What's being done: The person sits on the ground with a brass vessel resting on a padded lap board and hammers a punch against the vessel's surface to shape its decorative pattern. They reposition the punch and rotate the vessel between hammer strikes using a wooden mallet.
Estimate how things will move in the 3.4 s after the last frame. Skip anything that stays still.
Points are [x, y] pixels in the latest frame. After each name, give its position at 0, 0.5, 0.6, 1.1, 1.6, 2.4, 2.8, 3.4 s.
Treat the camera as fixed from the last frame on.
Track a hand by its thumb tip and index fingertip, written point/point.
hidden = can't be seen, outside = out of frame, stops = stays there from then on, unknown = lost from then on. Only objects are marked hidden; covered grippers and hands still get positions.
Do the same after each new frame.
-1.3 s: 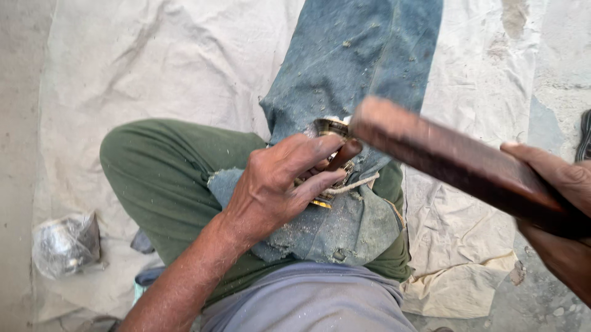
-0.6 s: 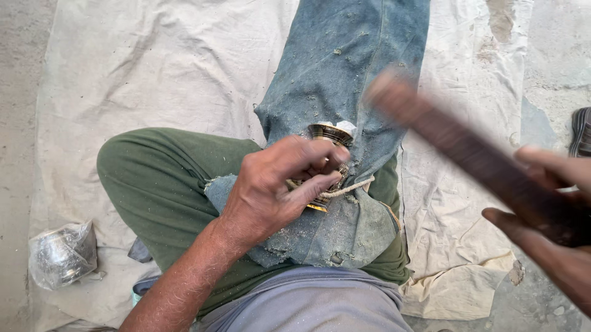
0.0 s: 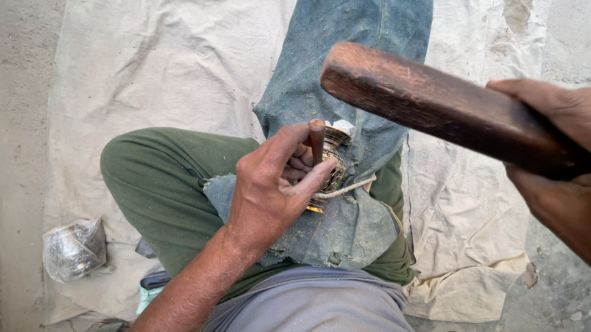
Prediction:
dark wooden mallet: [476, 118] [546, 84] [531, 108] [405, 200] [418, 191] [518, 146] [521, 182] [513, 132]
small brown punch: [317, 146] [332, 147] [335, 144] [178, 162] [317, 144] [343, 158] [336, 128] [351, 137]
left hand: [332, 165]/[317, 130] [338, 168]/[335, 129] [342, 166]/[339, 126] [184, 175]/[174, 153] [329, 166]/[324, 132] [338, 178]/[356, 141] [337, 156]/[345, 107] [346, 167]/[359, 121]
right hand: [483, 163]/[485, 121] [485, 154]/[501, 108] [487, 157]/[500, 112] [386, 200]/[392, 189] [399, 205]/[410, 181] [486, 203]/[501, 162] [472, 190]/[494, 155] [456, 200]/[470, 184]

